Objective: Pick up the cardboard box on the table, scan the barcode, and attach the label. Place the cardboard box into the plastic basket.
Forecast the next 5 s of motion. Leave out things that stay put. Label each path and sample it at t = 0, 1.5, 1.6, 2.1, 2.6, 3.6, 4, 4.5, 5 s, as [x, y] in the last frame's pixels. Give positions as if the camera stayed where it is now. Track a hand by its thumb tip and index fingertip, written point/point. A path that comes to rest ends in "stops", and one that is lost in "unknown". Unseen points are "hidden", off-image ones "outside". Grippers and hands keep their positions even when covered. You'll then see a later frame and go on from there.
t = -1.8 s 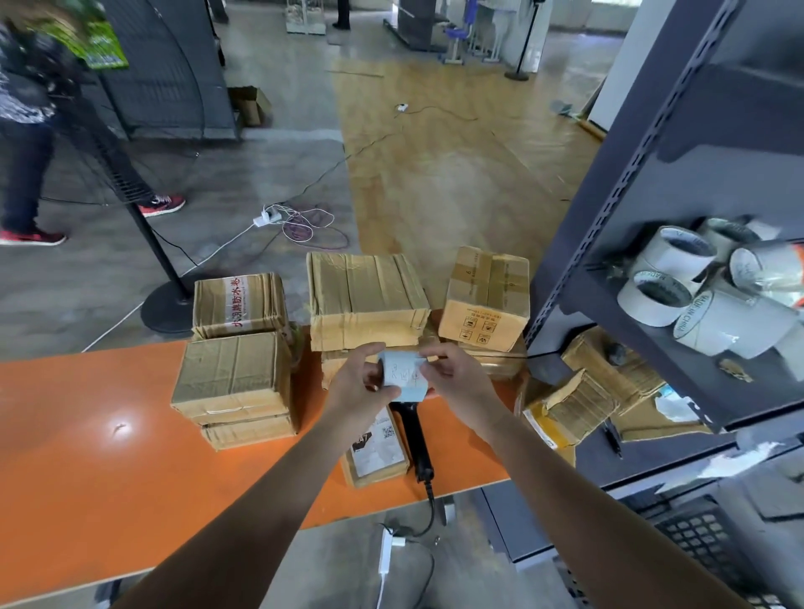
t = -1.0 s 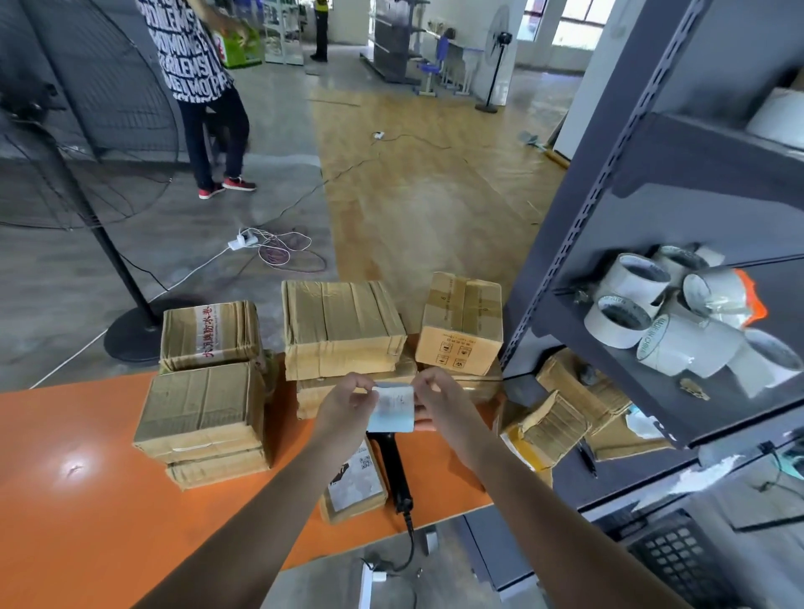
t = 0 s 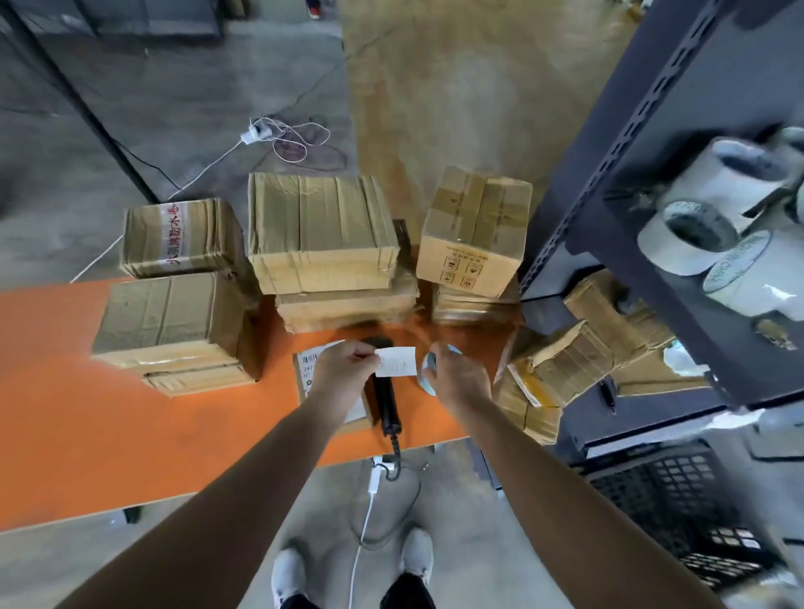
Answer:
small flat cardboard box marked 247: [329, 383] [329, 383] [329, 383] [327, 389] [327, 377] outside outside outside outside
small white sticker label: [396, 362] [331, 410] [332, 410] [334, 411] [332, 401] outside outside outside outside
left hand: [375, 357]/[380, 352] [308, 409]/[300, 402] [307, 412]/[297, 402] [312, 396]/[299, 402] [301, 380]/[295, 380] outside/[530, 568] outside outside outside
right hand: [427, 364]/[434, 354] [347, 394]/[353, 403] [346, 394]/[356, 401] [338, 380]/[362, 385] [344, 359]/[359, 364] outside outside outside outside

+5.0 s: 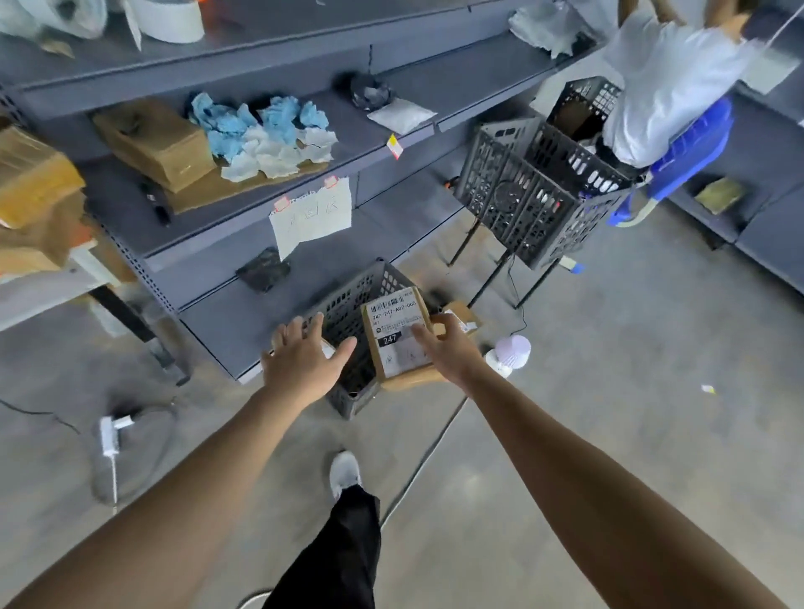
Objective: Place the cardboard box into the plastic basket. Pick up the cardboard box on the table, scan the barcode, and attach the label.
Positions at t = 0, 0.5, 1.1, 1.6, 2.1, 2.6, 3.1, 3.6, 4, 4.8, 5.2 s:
small flat cardboard box marked 247: [401, 338] [367, 279] [348, 330] [341, 337] [343, 329] [343, 329] hidden hidden hidden hidden hidden
small white sticker label: [404, 359] [373, 291] [354, 337] [347, 345] [358, 286] hidden hidden hidden hidden hidden hidden
left hand: [350, 338]/[317, 311] [335, 276]/[306, 274] [342, 327]/[325, 331] [344, 340]/[326, 345] [350, 293]/[323, 298] [194, 299]/[131, 319] outside outside outside outside outside
right hand: [412, 322]/[426, 321] [365, 267]/[379, 267] [347, 322]/[354, 322] [342, 329]/[347, 330] [354, 274]/[352, 260] [194, 255]/[170, 220] outside outside outside outside outside

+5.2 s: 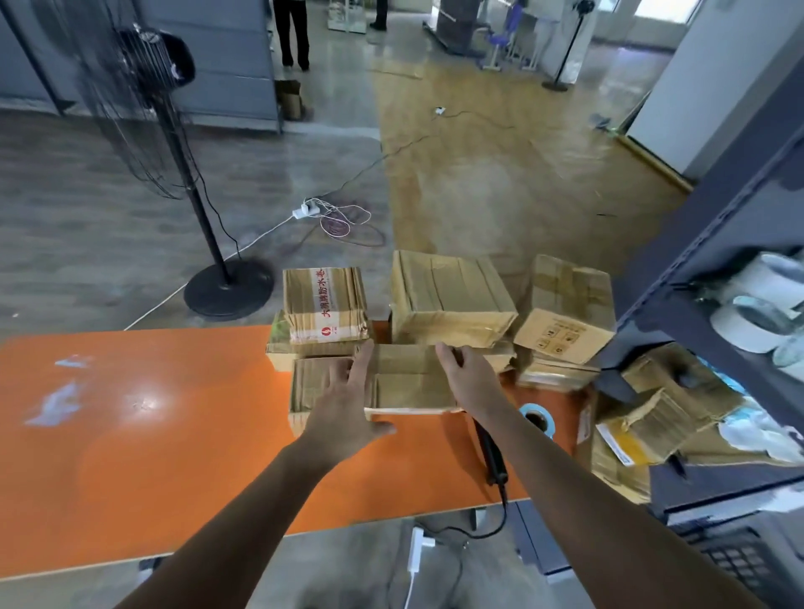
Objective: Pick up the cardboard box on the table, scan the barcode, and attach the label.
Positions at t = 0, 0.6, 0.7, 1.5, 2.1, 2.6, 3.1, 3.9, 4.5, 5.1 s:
blue label roll: [536, 421] [536, 421] [536, 421] [536, 421] [536, 421] [536, 421] [536, 421] [536, 421] [536, 421] [511, 436]
cardboard box with blue-cornered shipping label: [410, 378] [439, 400] [439, 403] [438, 433] [440, 436] [449, 429] [443, 436] [450, 426] [461, 415] [469, 438]
black barcode scanner: [491, 452] [491, 452] [491, 452] [491, 452] [482, 426] [495, 404] [477, 402] [499, 407] [490, 420] [493, 438]
left hand: [398, 427]/[367, 338] [408, 373]/[400, 396] [407, 373]/[400, 395] [420, 452]/[414, 469] [424, 466]/[388, 435] [439, 466]/[421, 417] [426, 471]/[409, 418] [439, 445]/[419, 400] [466, 434]/[446, 390] [490, 428]/[476, 390]
right hand: [439, 342]/[444, 370] [468, 361]/[454, 373] [469, 364]/[457, 376] [448, 426]/[451, 410] [476, 434]/[483, 424] [479, 404]/[491, 415] [459, 404]/[469, 416] [484, 406]/[490, 415] [486, 432]/[490, 430] [513, 423]/[518, 403]

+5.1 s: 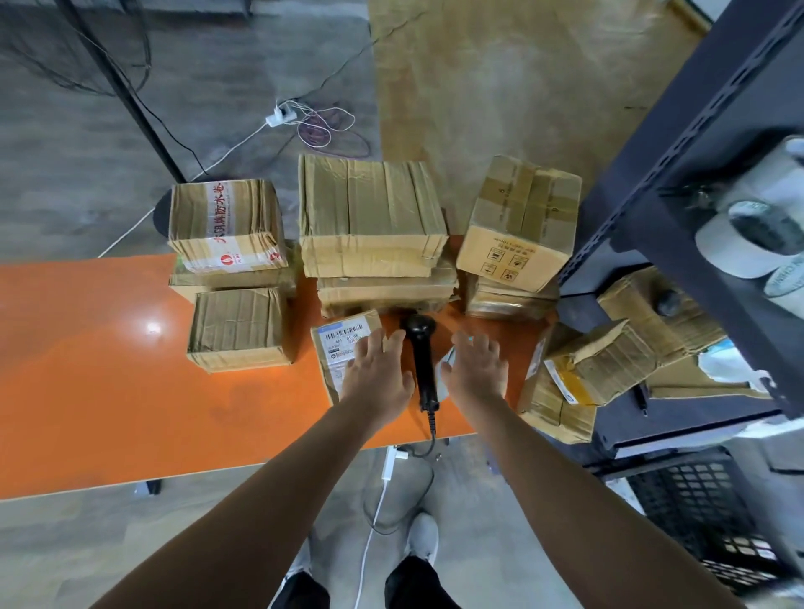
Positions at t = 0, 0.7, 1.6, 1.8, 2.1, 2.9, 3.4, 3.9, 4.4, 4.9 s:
blue label roll: [447, 372] [480, 344] [391, 337] [368, 335] [352, 334] [355, 343] [389, 345] [466, 349] [453, 360] [470, 360]
small white sticker label: hidden hidden hidden hidden hidden [351, 319] [387, 339] [428, 337] [425, 361] [378, 356]
left hand: [408, 368]/[398, 325] [407, 377]/[401, 335] [390, 355]/[372, 301] [370, 351]/[359, 298] [348, 350]/[340, 295] [344, 334]/[341, 292] [365, 320]/[367, 329] [404, 326]/[409, 330] [405, 357]/[410, 353] [355, 355]/[359, 351]
right hand: [448, 359]/[458, 336] [456, 353]/[457, 343] [403, 344]/[411, 299] [393, 319]/[391, 298] [376, 316]/[376, 310] [380, 313]/[375, 322] [422, 315]/[426, 301] [474, 335]/[487, 322] [446, 363]/[453, 348] [399, 341]/[398, 349]

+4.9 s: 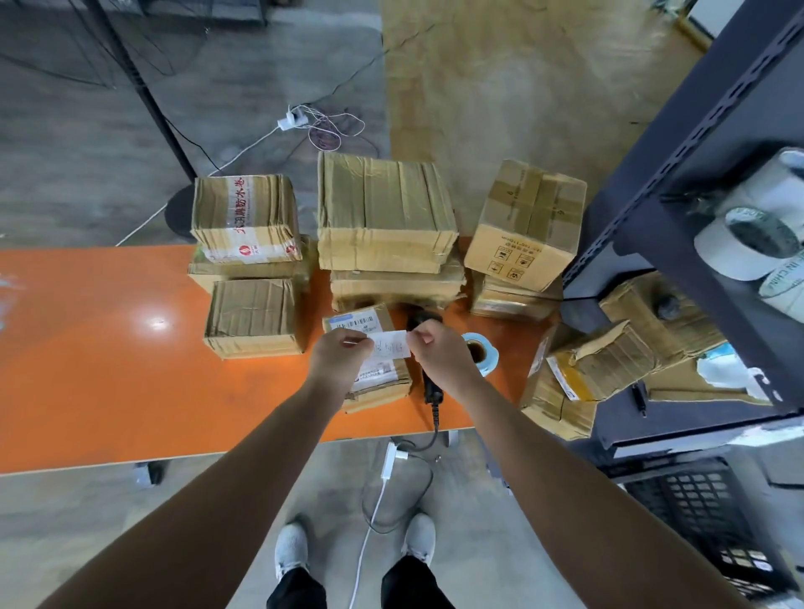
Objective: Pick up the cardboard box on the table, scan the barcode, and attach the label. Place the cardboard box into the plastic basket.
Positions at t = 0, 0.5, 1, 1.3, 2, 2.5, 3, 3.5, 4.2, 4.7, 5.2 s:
cardboard box with blue-cornered shipping label: [368, 359] [368, 359] [368, 359] [368, 359] [363, 349] [367, 354] [403, 348] [536, 586] outside hidden outside
small white sticker label: [388, 345] [369, 368] [369, 372] [369, 372] [371, 367] [370, 372] [403, 354] [525, 572] outside hidden outside
left hand: [367, 344]/[370, 340] [350, 369]/[342, 364] [344, 370]/[343, 371] [353, 370]/[330, 368] [362, 379]/[335, 362] [346, 345]/[334, 364] [364, 317]/[342, 325] [504, 501]/[484, 439] outside unknown
right hand: [409, 332]/[408, 340] [384, 351]/[388, 360] [383, 354]/[391, 358] [383, 355]/[397, 350] [376, 375]/[401, 344] [378, 339]/[403, 341] [425, 315]/[444, 314] [586, 575]/[599, 578] outside unknown

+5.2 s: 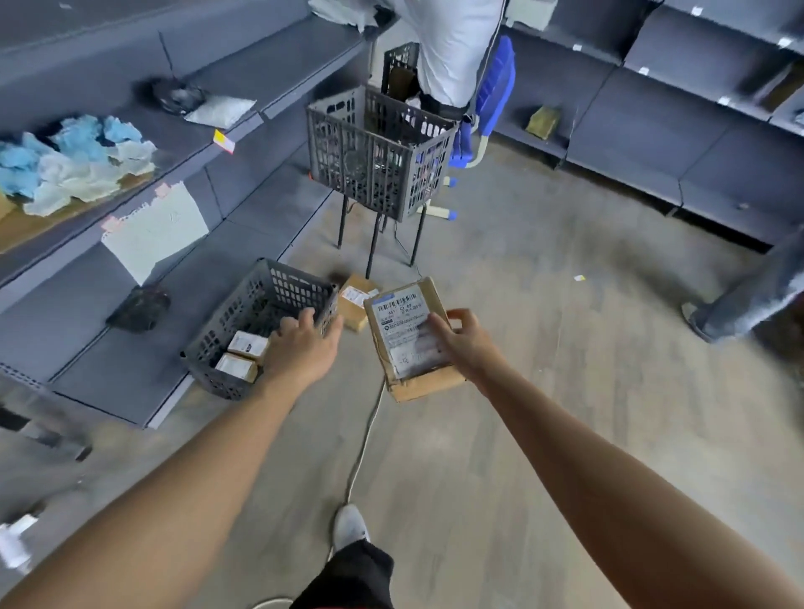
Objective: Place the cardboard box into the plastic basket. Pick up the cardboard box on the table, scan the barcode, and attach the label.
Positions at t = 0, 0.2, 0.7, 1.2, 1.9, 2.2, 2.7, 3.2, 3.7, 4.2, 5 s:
cardboard box with blue-cornered shipping label: [413, 338] [379, 283] [315, 248] [279, 292] [266, 329] [262, 320] [265, 321] [265, 321] [265, 321] hidden hidden
small white sticker label: [416, 355] [383, 299] [320, 255] [287, 298] [273, 333] [269, 323] [262, 253] hidden hidden hidden hidden
left hand: [337, 313]/[308, 310] [307, 277]/[280, 283] [266, 251]/[241, 266] [258, 295]/[240, 304] [258, 330]/[243, 336] [254, 324]/[235, 332] [221, 253]/[190, 274] [138, 237]/[83, 270] outside outside unknown
right hand: [428, 312]/[441, 316] [390, 258]/[403, 265] [313, 224]/[327, 231] [274, 279]/[286, 280] [265, 317]/[271, 320] [259, 309]/[264, 302] [236, 238]/[233, 229] [157, 215]/[136, 195] outside outside outside

